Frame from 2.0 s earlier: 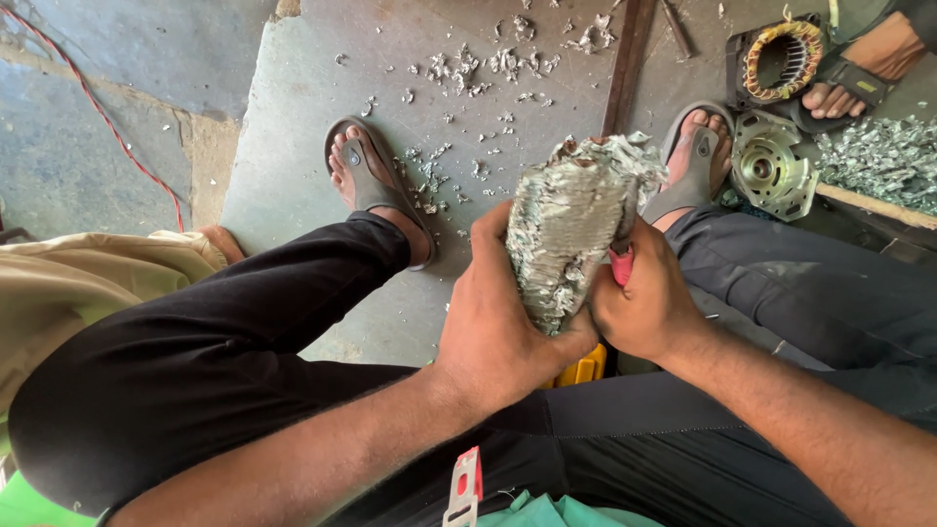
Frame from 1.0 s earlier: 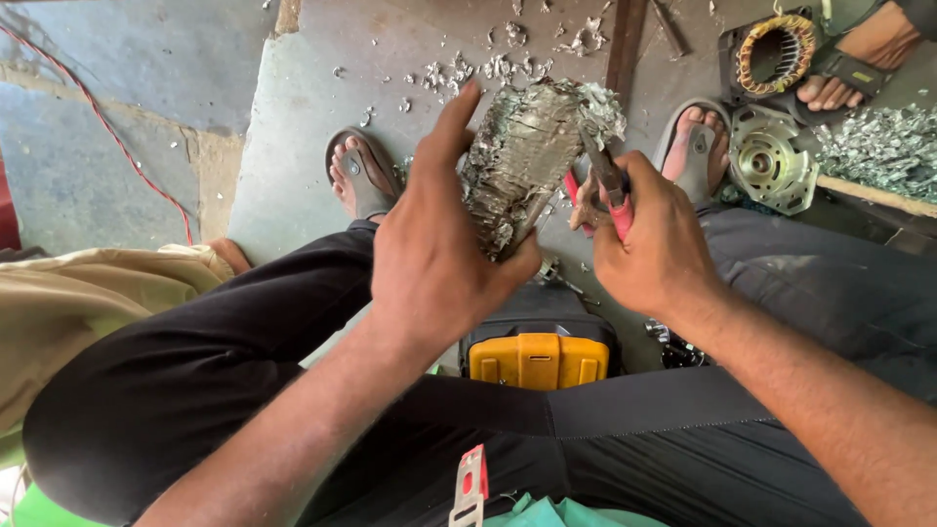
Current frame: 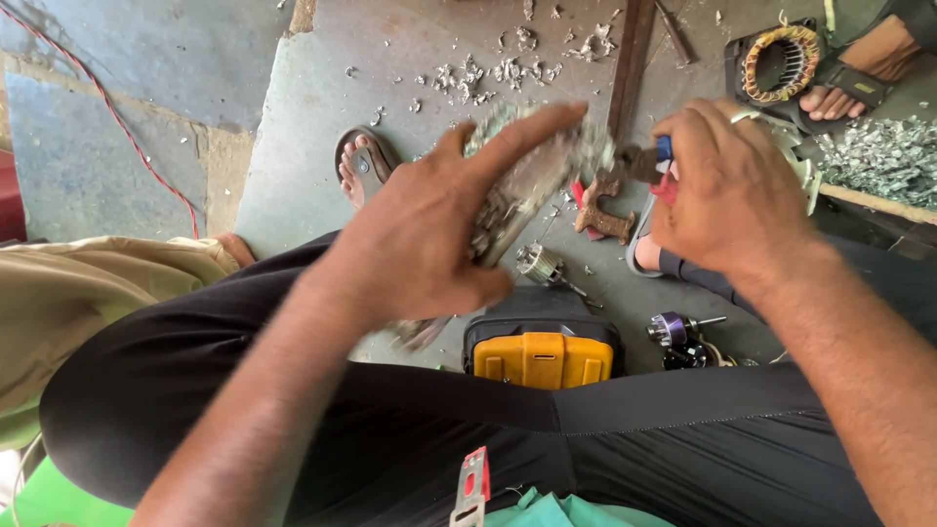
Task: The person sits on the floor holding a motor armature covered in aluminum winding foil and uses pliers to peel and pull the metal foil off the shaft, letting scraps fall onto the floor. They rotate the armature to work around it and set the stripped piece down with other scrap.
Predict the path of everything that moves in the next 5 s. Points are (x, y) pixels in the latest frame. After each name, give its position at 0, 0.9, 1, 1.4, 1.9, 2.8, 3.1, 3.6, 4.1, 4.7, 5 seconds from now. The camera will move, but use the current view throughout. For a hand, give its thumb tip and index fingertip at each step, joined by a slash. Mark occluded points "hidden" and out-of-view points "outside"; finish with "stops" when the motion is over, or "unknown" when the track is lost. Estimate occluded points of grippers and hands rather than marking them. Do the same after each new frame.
silver foil-finned metal armature: (505, 217) (487, 259) (494, 252) (498, 255) (495, 262) (517, 184) (516, 163) (537, 184) (541, 178) (547, 196) (537, 199)
red and blue handled pliers: (650, 165) (629, 206) (638, 200) (647, 187) (657, 190) (652, 178) (643, 180) (624, 203) (623, 204) (625, 216) (618, 224)
left hand: (481, 274)/(546, 118) (468, 295)/(566, 146) (468, 279)/(580, 149) (468, 254)/(591, 185) (481, 220)/(585, 171) (540, 250)/(524, 74) (544, 234)/(457, 35) (559, 261)/(475, 77) (564, 249)/(481, 90) (553, 262)/(508, 115) (549, 263)/(501, 120)
right hand: (678, 176)/(676, 134) (628, 264)/(593, 201) (635, 265)/(605, 206) (636, 252)/(594, 187) (638, 251)/(615, 198) (640, 232)/(624, 166) (627, 221)/(631, 148) (615, 240)/(624, 163) (602, 254)/(606, 173) (616, 243)/(636, 165) (600, 251)/(607, 219)

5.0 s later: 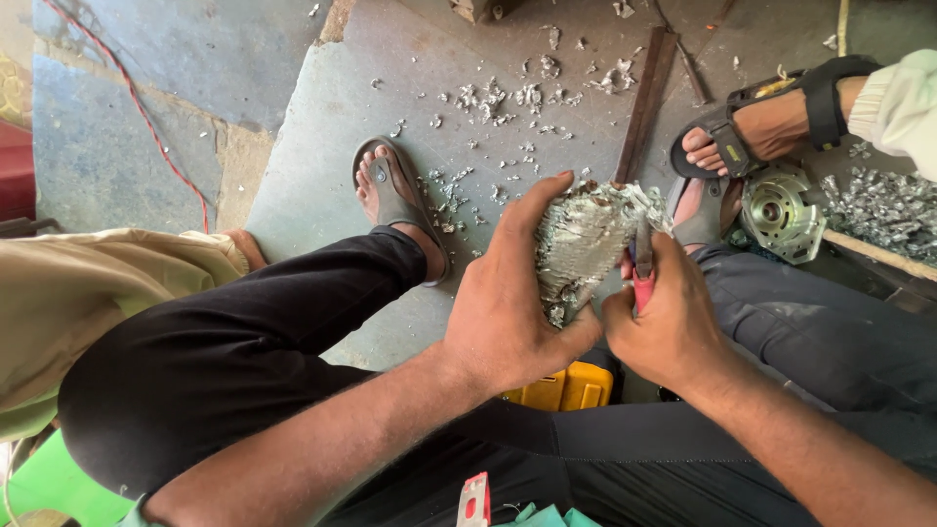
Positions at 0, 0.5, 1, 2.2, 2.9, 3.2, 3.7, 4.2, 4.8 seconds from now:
silver foil-finned metal armature: (581, 249) (584, 242) (515, 318) (548, 310) (566, 240) (569, 246) (584, 258) (569, 270) (527, 265)
red and blue handled pliers: (643, 269) (663, 256) (650, 278) (726, 213) (628, 263) (629, 266) (635, 271) (640, 269) (629, 245)
left hand: (585, 308)/(556, 174) (585, 298)/(569, 157) (489, 377)/(565, 255) (540, 380)/(572, 228) (572, 296)/(536, 178) (579, 302)/(533, 184) (579, 312)/(557, 200) (566, 333)/(557, 192) (560, 315)/(527, 163)
right hand: (623, 293)/(632, 263) (648, 261)/(657, 225) (674, 275)/(658, 250) (740, 232)/(698, 186) (613, 305)/(608, 245) (618, 304)/(628, 229) (624, 304)/(627, 232) (636, 286)/(633, 269) (630, 282)/(597, 236)

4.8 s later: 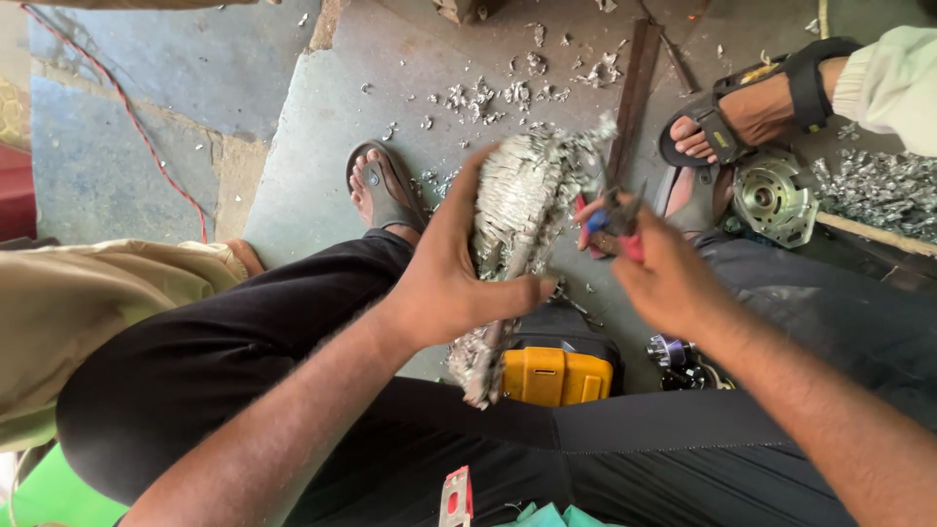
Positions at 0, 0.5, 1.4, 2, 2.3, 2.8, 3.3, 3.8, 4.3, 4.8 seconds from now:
silver foil-finned metal armature: (512, 242) (560, 221) (570, 257) (513, 273) (520, 268) (518, 255) (513, 250) (528, 242) (541, 240) (532, 251)
red and blue handled pliers: (618, 225) (604, 262) (629, 275) (633, 242) (638, 238) (639, 228) (637, 253) (638, 329) (636, 337) (623, 341)
left hand: (547, 289)/(509, 141) (583, 275)/(532, 140) (598, 317)/(567, 169) (534, 311)/(553, 198) (539, 311)/(560, 191) (534, 293)/(549, 169) (540, 294)/(533, 144) (544, 308)/(556, 148) (530, 318)/(566, 153) (500, 318)/(555, 163)
right hand: (621, 262)/(586, 218) (593, 294)/(573, 237) (596, 293)/(600, 262) (602, 248)/(620, 208) (612, 250)/(632, 203) (643, 257)/(636, 191) (621, 286)/(609, 251) (651, 365)/(616, 370) (646, 367)/(620, 386) (625, 367)/(609, 394)

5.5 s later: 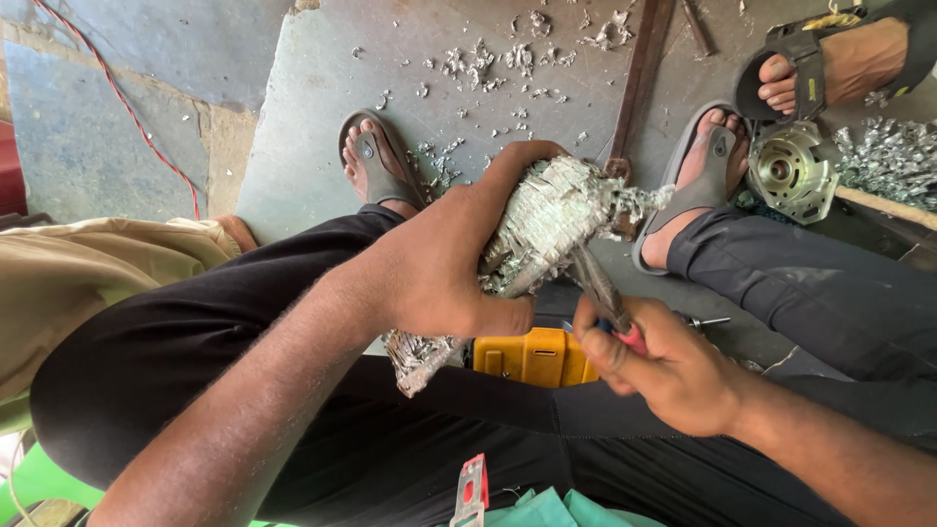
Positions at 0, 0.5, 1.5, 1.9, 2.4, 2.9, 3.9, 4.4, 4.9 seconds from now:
silver foil-finned metal armature: (527, 246) (489, 227) (531, 232) (543, 218) (554, 219) (517, 265) (517, 264) (527, 179) (513, 150)
red and blue handled pliers: (612, 310) (653, 255) (637, 321) (626, 308) (626, 298) (651, 262) (711, 247) (667, 232) (642, 227)
left hand: (508, 304)/(544, 146) (509, 265)/(529, 141) (543, 295)/(571, 123) (544, 284)/(554, 118) (545, 290)/(551, 119) (540, 309)/(550, 177) (534, 303)/(576, 179) (554, 213)/(502, 105) (550, 209)/(503, 102)
right hand: (589, 339)/(595, 357) (624, 288)/(636, 278) (643, 349)/(612, 387) (618, 331)/(593, 342) (603, 337)/(605, 338) (640, 274)/(664, 248) (687, 266)/(647, 285) (664, 299)/(630, 193) (660, 282)/(652, 278)

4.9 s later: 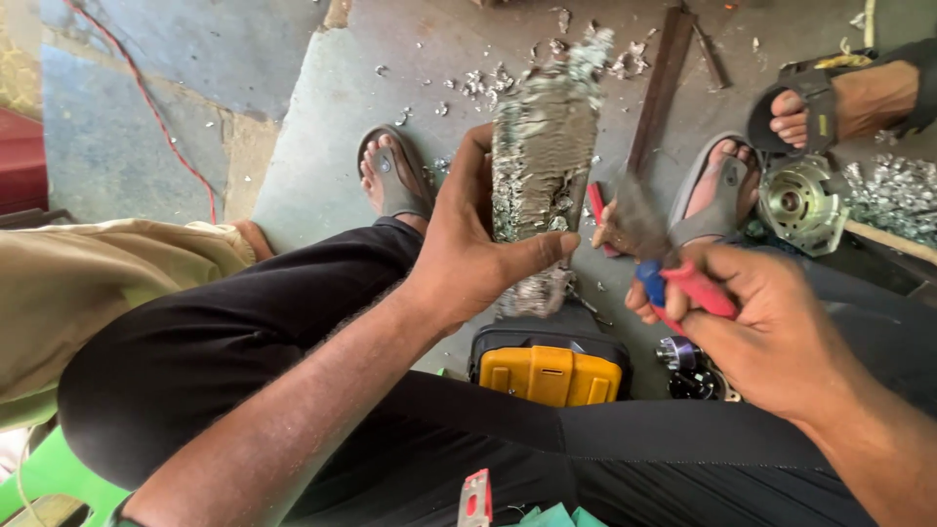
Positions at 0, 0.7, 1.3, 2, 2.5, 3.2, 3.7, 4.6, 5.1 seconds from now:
silver foil-finned metal armature: (539, 183) (534, 159) (559, 174) (552, 161) (555, 167) (552, 199) (533, 221) (726, 135) (638, 60)
red and blue handled pliers: (659, 261) (603, 276) (619, 275) (614, 270) (618, 274) (627, 306) (592, 322) (679, 263) (639, 206)
left hand: (573, 242)/(530, 137) (551, 243)/(539, 136) (536, 252)/(549, 135) (593, 264)/(544, 132) (602, 287)/(539, 131) (589, 312)/(561, 176) (569, 321)/(553, 189) (677, 322)/(766, 53) (641, 204)/(637, 11)
right hand: (675, 315)/(667, 311) (670, 378)/(580, 326) (694, 372)/(599, 319) (647, 357)/(590, 309) (648, 344)/(608, 268) (674, 391)/(597, 344) (624, 384)/(599, 378) (648, 322)/(604, 266) (618, 250)/(584, 212)

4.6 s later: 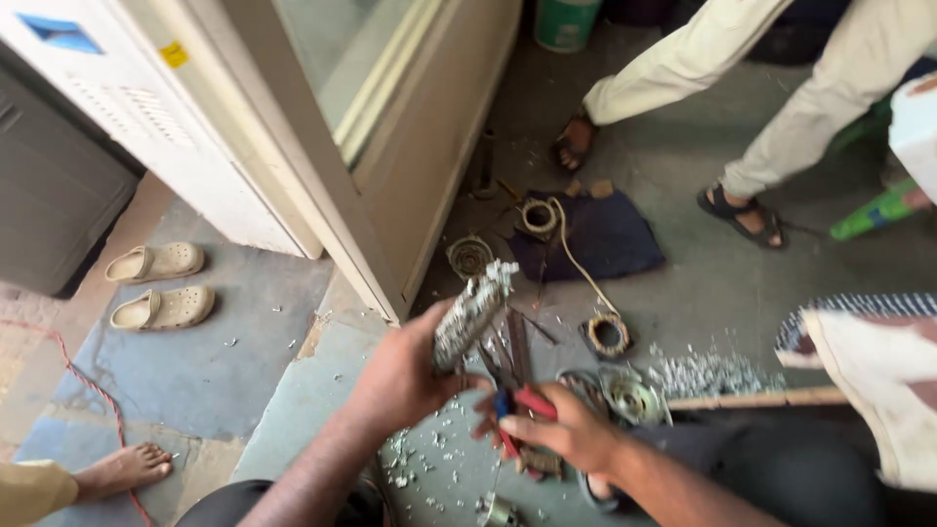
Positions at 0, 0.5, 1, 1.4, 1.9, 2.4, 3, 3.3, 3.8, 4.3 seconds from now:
silver foil-finned metal armature: (468, 318) (457, 315) (456, 351) (459, 358) (457, 371) (455, 348) (437, 492) (442, 480) (404, 363) (401, 342)
red and blue handled pliers: (511, 392) (496, 384) (496, 427) (496, 431) (499, 433) (515, 377) (514, 433) (512, 424) (500, 386) (492, 411)
left hand: (488, 384)/(468, 299) (476, 362)/(453, 303) (457, 392)/(450, 329) (453, 408)/(455, 336) (445, 419)/(452, 349) (455, 392)/(448, 338) (458, 513)/(441, 503) (462, 502)/(449, 479) (368, 342)/(418, 316) (433, 363)/(426, 322)
right hand: (508, 425)/(483, 409) (491, 405)/(474, 397) (496, 442)/(474, 439) (492, 448)/(477, 448) (492, 471)/(498, 471) (519, 399)/(513, 381) (534, 450)/(530, 443) (544, 441)/(518, 421) (496, 406)/(492, 405) (497, 432)/(489, 418)

